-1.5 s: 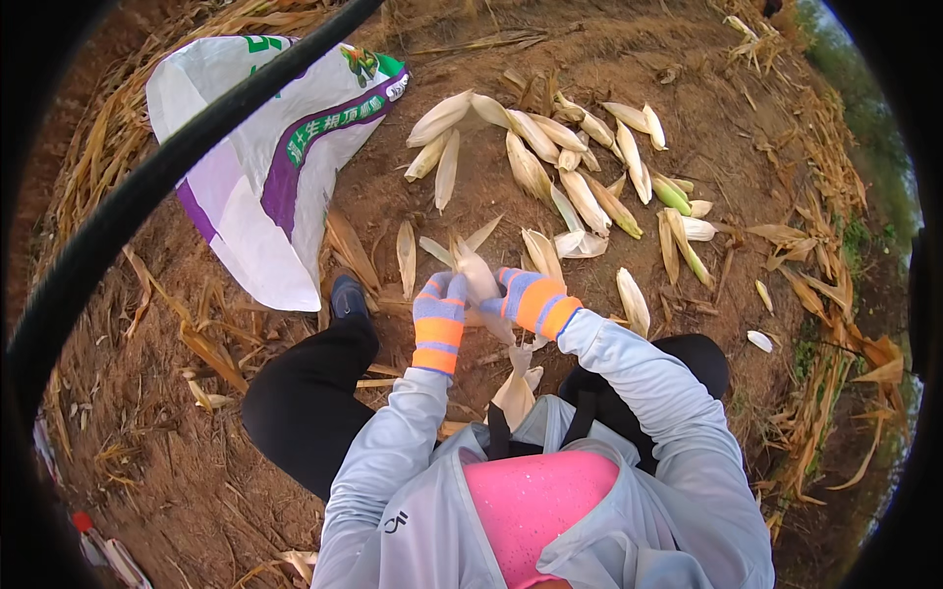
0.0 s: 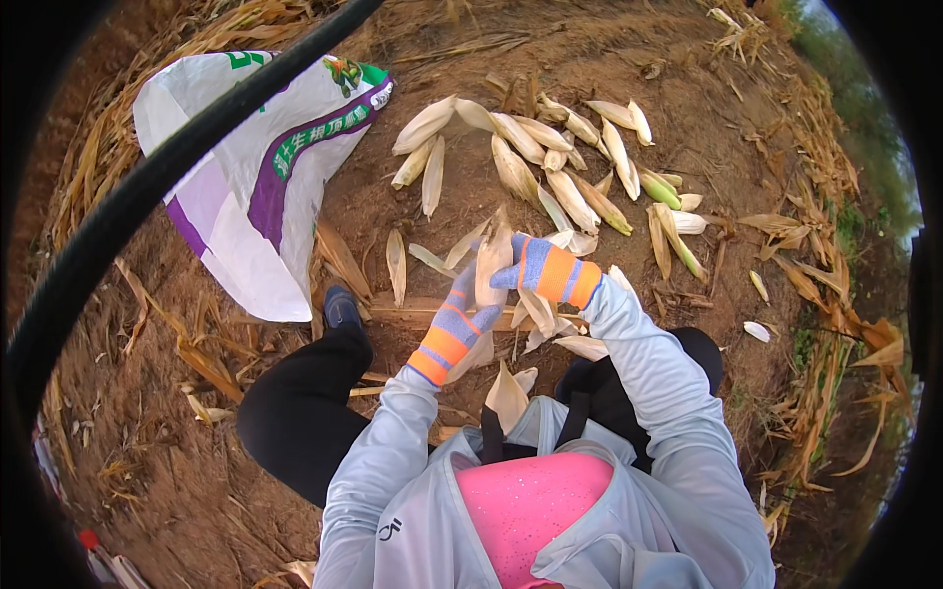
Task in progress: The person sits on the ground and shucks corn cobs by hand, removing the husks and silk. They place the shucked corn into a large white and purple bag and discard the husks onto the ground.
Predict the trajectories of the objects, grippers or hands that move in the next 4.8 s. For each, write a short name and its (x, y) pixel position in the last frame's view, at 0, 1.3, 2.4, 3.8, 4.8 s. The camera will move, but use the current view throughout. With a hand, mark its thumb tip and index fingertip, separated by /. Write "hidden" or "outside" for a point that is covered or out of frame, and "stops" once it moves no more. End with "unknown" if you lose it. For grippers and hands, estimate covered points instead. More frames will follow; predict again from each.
ear of corn: (494, 265) (409, 281) (420, 277) (454, 273) (453, 279)
left hand: (499, 309)/(477, 265) (419, 278)/(416, 270) (412, 270)/(414, 266) (481, 291)/(457, 265) (476, 293)/(454, 269)
right hand: (493, 281)/(489, 259) (517, 238)/(512, 237) (475, 315)/(479, 304) (476, 276)/(483, 274) (473, 271)/(475, 271)

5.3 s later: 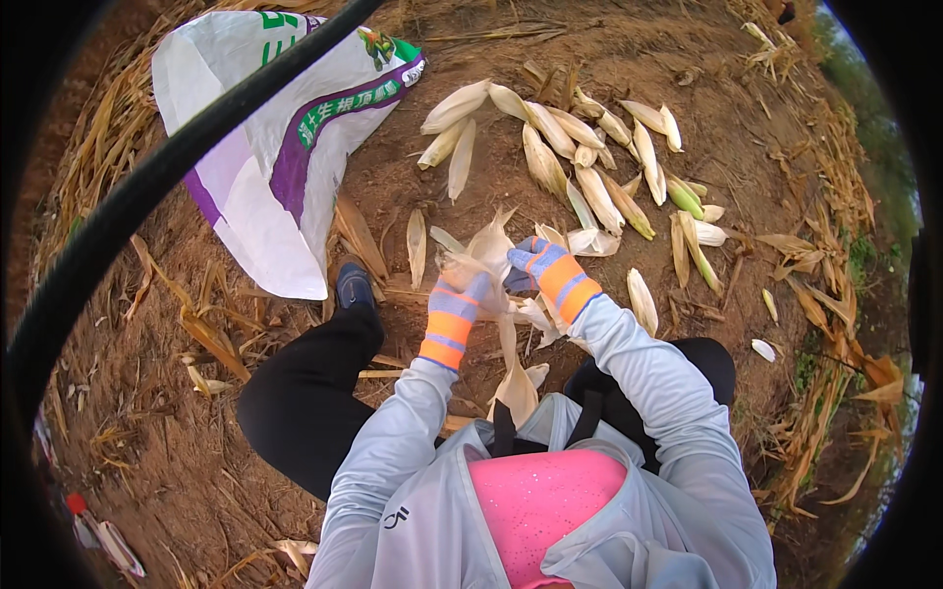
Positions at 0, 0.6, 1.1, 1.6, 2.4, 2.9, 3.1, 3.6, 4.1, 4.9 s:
ear of corn: (466, 274) (420, 269) (446, 274) (469, 276) (468, 272) (470, 273) (467, 274) (442, 271) (427, 266) (468, 277)
left hand: (483, 276)/(476, 268) (409, 258)/(412, 257) (460, 270)/(452, 264) (493, 287)/(479, 273) (488, 276)/(470, 264) (485, 279)/(476, 268) (479, 279)/(473, 268) (434, 268)/(432, 266) (411, 263)/(413, 260) (468, 274)/(459, 261)
right hand: (513, 252)/(511, 253) (579, 241)/(577, 244) (483, 295)/(488, 273) (490, 278)/(489, 262) (496, 267)/(494, 270) (496, 265)/(493, 264) (496, 264)/(490, 263) (548, 248)/(543, 247) (580, 241)/(574, 242) (495, 317)/(501, 303)

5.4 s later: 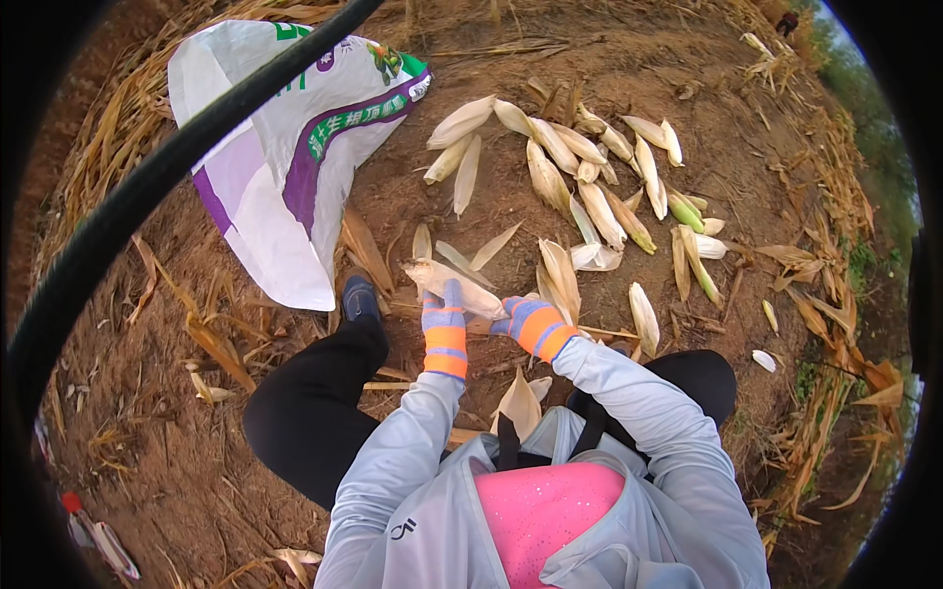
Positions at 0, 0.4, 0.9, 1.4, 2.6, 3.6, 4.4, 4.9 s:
ear of corn: (454, 289) (456, 290) (466, 279) (483, 283) (564, 228) (490, 280) (458, 284) (464, 280)
bunch of pale corn husks: hidden hidden hidden hidden (507, 318) (543, 358) (541, 330) (558, 327)
left hand: (452, 282)/(446, 275) (463, 287)/(452, 277) (479, 294)/(468, 278) (488, 300)/(480, 276) (450, 312)/(449, 307) (495, 294)/(488, 279) (430, 271)/(433, 270) (438, 272)/(440, 267)
right hand: (492, 329)/(506, 313) (499, 315)/(503, 305) (504, 294)/(504, 287) (501, 297)/(500, 279) (576, 226)/(572, 226) (511, 276)/(515, 272) (533, 304)/(538, 294) (516, 304)/(516, 284)

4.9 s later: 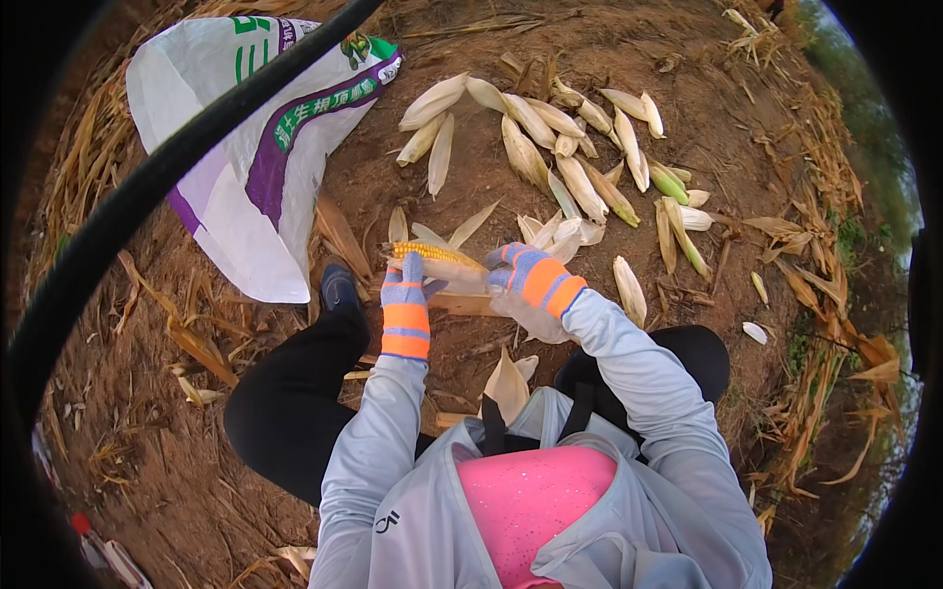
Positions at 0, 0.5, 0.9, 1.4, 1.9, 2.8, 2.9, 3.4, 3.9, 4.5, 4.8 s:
ear of corn: (438, 262) (428, 263) (432, 266) (440, 274) (447, 274) (473, 271) (478, 272) (492, 258) (484, 254) stops
bunch of pale corn husks: (536, 306) (521, 334) (556, 290) (535, 280) (585, 264) (659, 305) stops
left hand: (411, 256)/(413, 250) (389, 255)/(400, 247) (424, 261)/(429, 261) (434, 264)/(447, 272) (439, 264)/(457, 262) (442, 260)/(476, 257) (451, 262)/(480, 258) (489, 287)/(475, 260) (481, 282)/(474, 264) (478, 286)/(467, 262) (476, 285)/(463, 259)
right hand: (492, 284)/(492, 264) (474, 298)/(483, 291) (472, 300)/(485, 286) (467, 326)/(476, 310) (499, 281)/(505, 266) (608, 246)/(624, 229) (551, 259)/(554, 245) (492, 264)/(499, 265) (502, 255)/(497, 254) (503, 245)/(496, 253) (502, 244)/(506, 242)

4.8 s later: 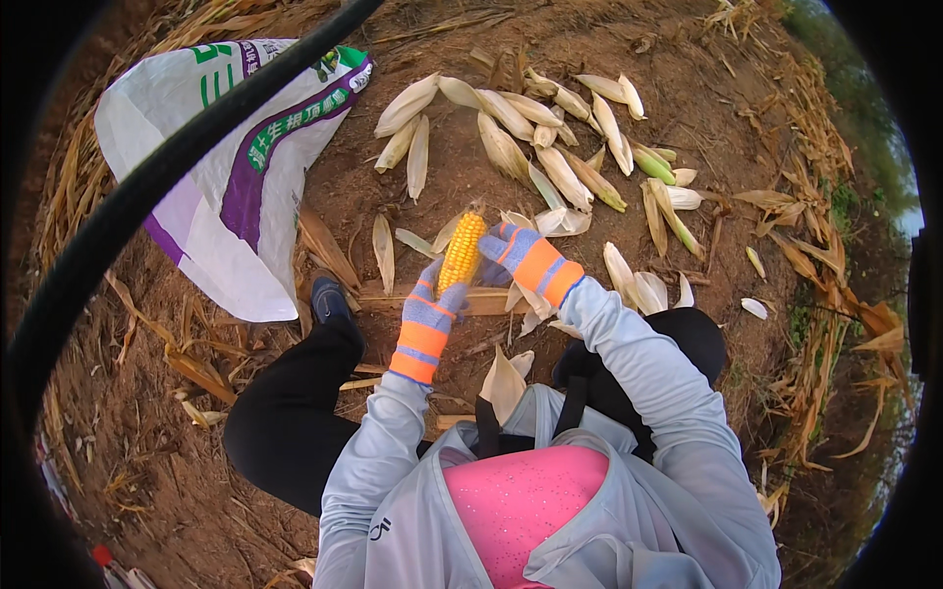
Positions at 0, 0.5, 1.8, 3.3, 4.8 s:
ear of corn: (461, 255) (420, 245) (464, 260) (481, 243) (478, 265)
left hand: (461, 286)/(447, 261) (413, 262)/(421, 252) (446, 277)/(461, 274) (456, 275)/(476, 290) (438, 268)/(436, 279)
right hand: (483, 243)/(489, 239) (509, 350)/(506, 335) (485, 237)/(489, 235) (490, 226)/(487, 231) (488, 241)/(486, 246)

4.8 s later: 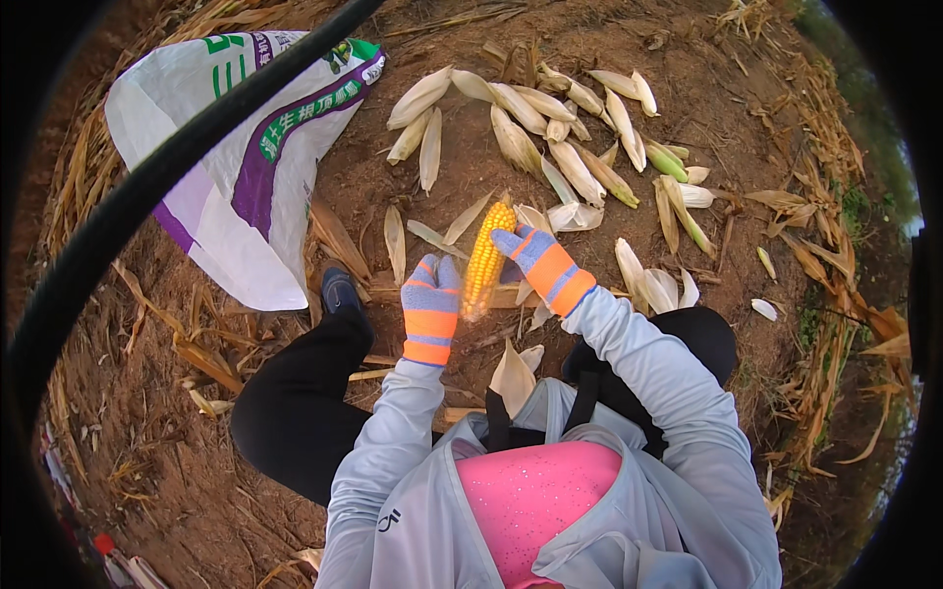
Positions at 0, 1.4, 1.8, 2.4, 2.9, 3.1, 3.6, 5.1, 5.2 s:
ear of corn: (488, 258) (485, 231) (495, 240) (486, 236) (484, 234) (467, 229) (419, 221) (442, 225) (444, 227)
left hand: (448, 260)/(446, 271) (473, 269)/(481, 264) (478, 278)/(484, 266) (462, 272)/(482, 269) (464, 269)/(476, 264) (450, 266)/(461, 264) (409, 256)/(423, 250) (424, 258)/(442, 258) (427, 259)/(445, 258)
right hand: (498, 234)/(496, 239) (507, 222)/(504, 219) (511, 210)/(505, 214) (512, 214)/(502, 215) (508, 214)/(508, 222) (502, 237)/(511, 240) (519, 351)/(522, 336) (512, 260)/(503, 258) (515, 256)/(512, 244)

